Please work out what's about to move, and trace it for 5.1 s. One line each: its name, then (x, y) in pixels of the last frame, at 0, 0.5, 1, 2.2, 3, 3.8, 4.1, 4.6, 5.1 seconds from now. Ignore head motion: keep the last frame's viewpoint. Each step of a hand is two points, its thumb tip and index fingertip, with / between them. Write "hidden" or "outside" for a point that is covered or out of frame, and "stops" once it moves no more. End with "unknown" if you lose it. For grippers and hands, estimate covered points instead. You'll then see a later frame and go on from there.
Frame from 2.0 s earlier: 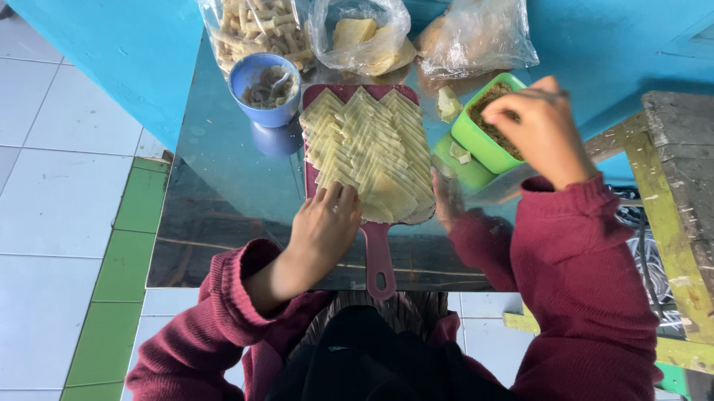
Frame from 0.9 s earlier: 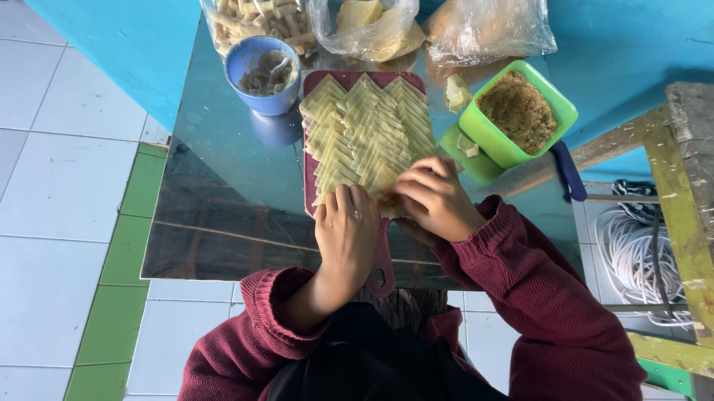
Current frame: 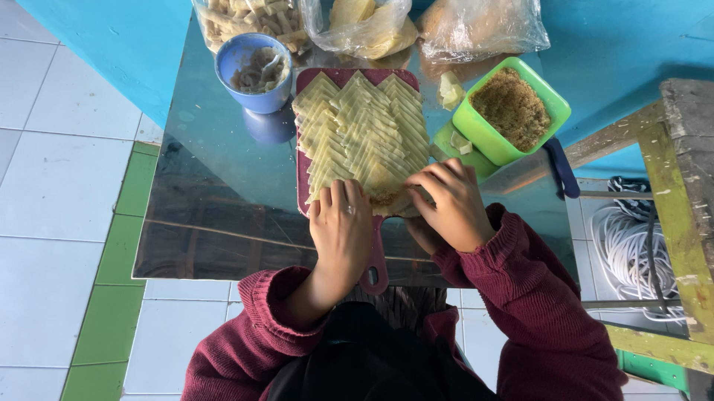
left hand: (362, 193)/(351, 192) (365, 198)/(361, 196) (364, 192)/(360, 190) (374, 198)/(369, 183) (374, 199)/(359, 185) (382, 201)/(375, 197) (379, 207)/(371, 201) (371, 211)/(375, 196) (377, 197)/(370, 191)
right hand: (411, 193)/(411, 185) (407, 196)/(412, 186) (405, 196)/(412, 189) (404, 193)/(411, 185) (404, 194)/(407, 184) (407, 201)/(399, 192) (402, 210)/(391, 195) (398, 218)/(392, 200) (398, 209)/(393, 195)

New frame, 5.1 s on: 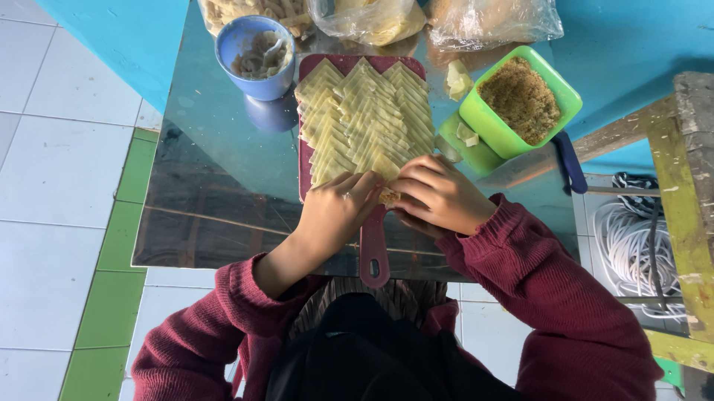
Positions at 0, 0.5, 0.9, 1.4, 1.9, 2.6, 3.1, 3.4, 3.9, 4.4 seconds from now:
thin pale yellow pastry wrapper: (387, 189) (385, 181) (383, 180) (383, 178) (381, 181) (385, 176) (385, 174) (383, 174) (389, 164) (386, 164)
left hand: (380, 189)/(373, 183) (384, 191)/(373, 184) (384, 185)/(373, 176) (382, 183)/(372, 170) (374, 197)/(377, 181) (377, 185)/(377, 176) (377, 181)/(377, 171) (379, 184)/(375, 170) (375, 178)/(378, 157) (376, 170)/(375, 160)
right hand: (400, 201)/(396, 187) (399, 180)/(397, 174) (396, 187)/(396, 175) (397, 184)/(395, 175) (392, 196)/(390, 180) (397, 184)/(396, 174) (395, 177)/(395, 169) (400, 186)/(396, 174) (398, 169)/(397, 163) (397, 173)/(392, 161)

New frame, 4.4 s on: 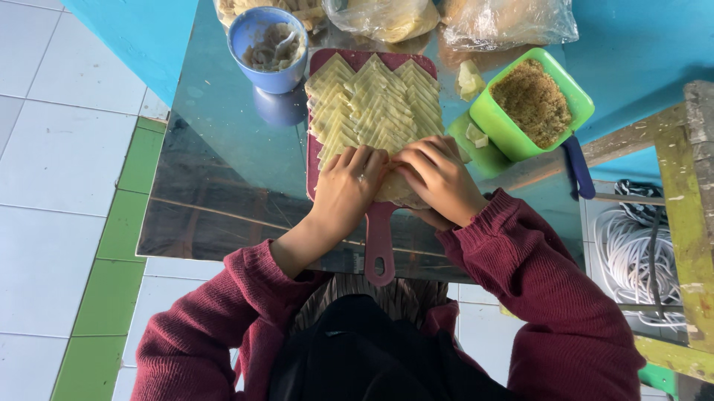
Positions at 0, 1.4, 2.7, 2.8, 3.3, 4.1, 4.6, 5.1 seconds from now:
thin pale yellow pastry wrapper: (392, 163) (393, 149) (456, 116) stops
left hand: (382, 168)/(381, 158) (370, 179)/(369, 136) (370, 186)/(368, 163) (373, 185)/(369, 166) (370, 187)/(362, 172) (376, 188)/(359, 183) (375, 184)/(364, 187) (377, 184)/(371, 184)
right hand: (403, 172)/(399, 160) (401, 155)/(398, 143) (488, 103)/(493, 88) (513, 99)/(520, 88) (510, 112)/(514, 107) (392, 183)/(386, 172) (401, 186)/(392, 176) (426, 176)/(426, 171)

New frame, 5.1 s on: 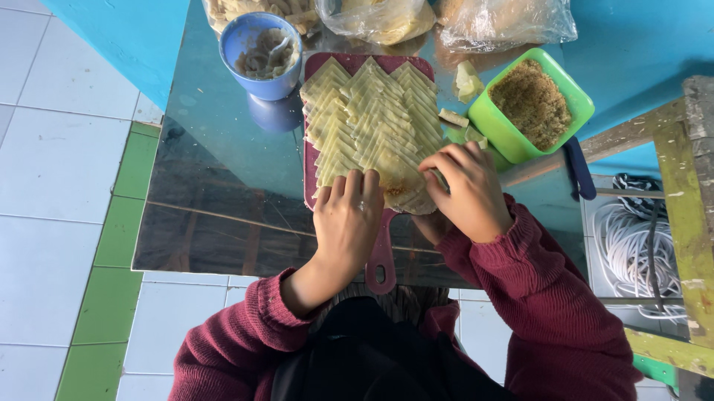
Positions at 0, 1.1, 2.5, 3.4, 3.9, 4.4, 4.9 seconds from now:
thin pale yellow pastry wrapper: (395, 183) (400, 181) (393, 178) (392, 176) (394, 175) (397, 170) (395, 164)
left hand: (375, 187)/(369, 188) (387, 200)/(390, 180) (384, 186)/(379, 177) (381, 182)/(380, 172) (386, 189)/(384, 176) (376, 183)/(387, 167) (373, 183)/(382, 165)
right hand: (425, 178)/(425, 173) (424, 180)/(426, 172) (405, 181)/(405, 173) (404, 178)/(403, 170) (402, 183)/(403, 175) (406, 174)/(406, 168) (403, 167)/(403, 158)

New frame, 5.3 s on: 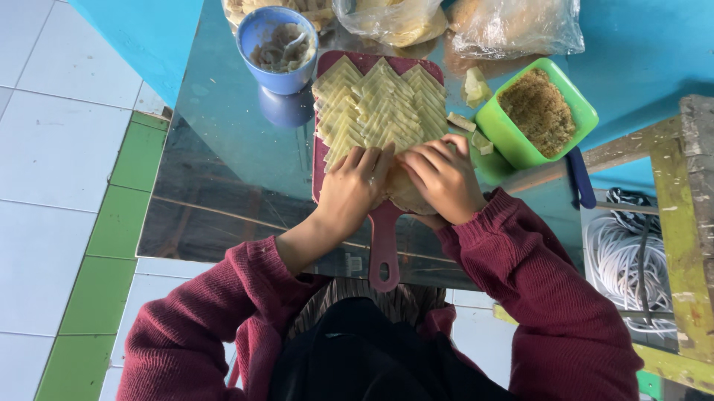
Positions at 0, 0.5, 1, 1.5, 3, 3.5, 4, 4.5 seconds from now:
thin pale yellow pastry wrapper: (397, 158) (392, 144) (457, 111) stops
left hand: (382, 178)/(391, 142) (376, 174)/(379, 134) (368, 175)/(379, 148) (383, 179)/(370, 165) (382, 187)/(370, 178) (381, 180)/(370, 170) (383, 174)/(380, 164) (391, 179)/(389, 156)
right hand: (407, 165)/(403, 156) (403, 158)/(398, 141) (514, 103)/(513, 90) (510, 118)/(514, 111) (409, 177)/(401, 170) (421, 173)/(427, 167) (417, 166)/(421, 159) (412, 168)/(409, 158)

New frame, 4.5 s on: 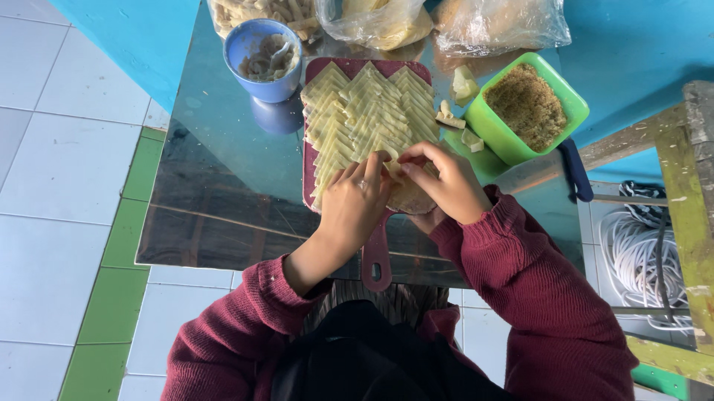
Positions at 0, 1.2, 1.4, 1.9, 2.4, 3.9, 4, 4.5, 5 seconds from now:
thin pale yellow pastry wrapper: (394, 167) (386, 171) (389, 170) (389, 167) (390, 166) (390, 158) (391, 158) (391, 155) (382, 143)
left hand: (387, 180)/(383, 158) (376, 195)/(385, 177) (381, 184)/(376, 178) (382, 166)/(376, 161) (385, 175)/(379, 168) (372, 166)/(377, 151) (371, 169)/(380, 150) (375, 170)/(375, 157) (367, 159)/(367, 125)
right hand: (407, 169)/(404, 158) (408, 186)/(393, 176) (402, 192)/(395, 179) (400, 174)/(398, 163) (397, 177)/(397, 168) (398, 156)/(397, 150) (398, 162)/(394, 154) (397, 157)/(400, 147) (398, 153)/(386, 139)

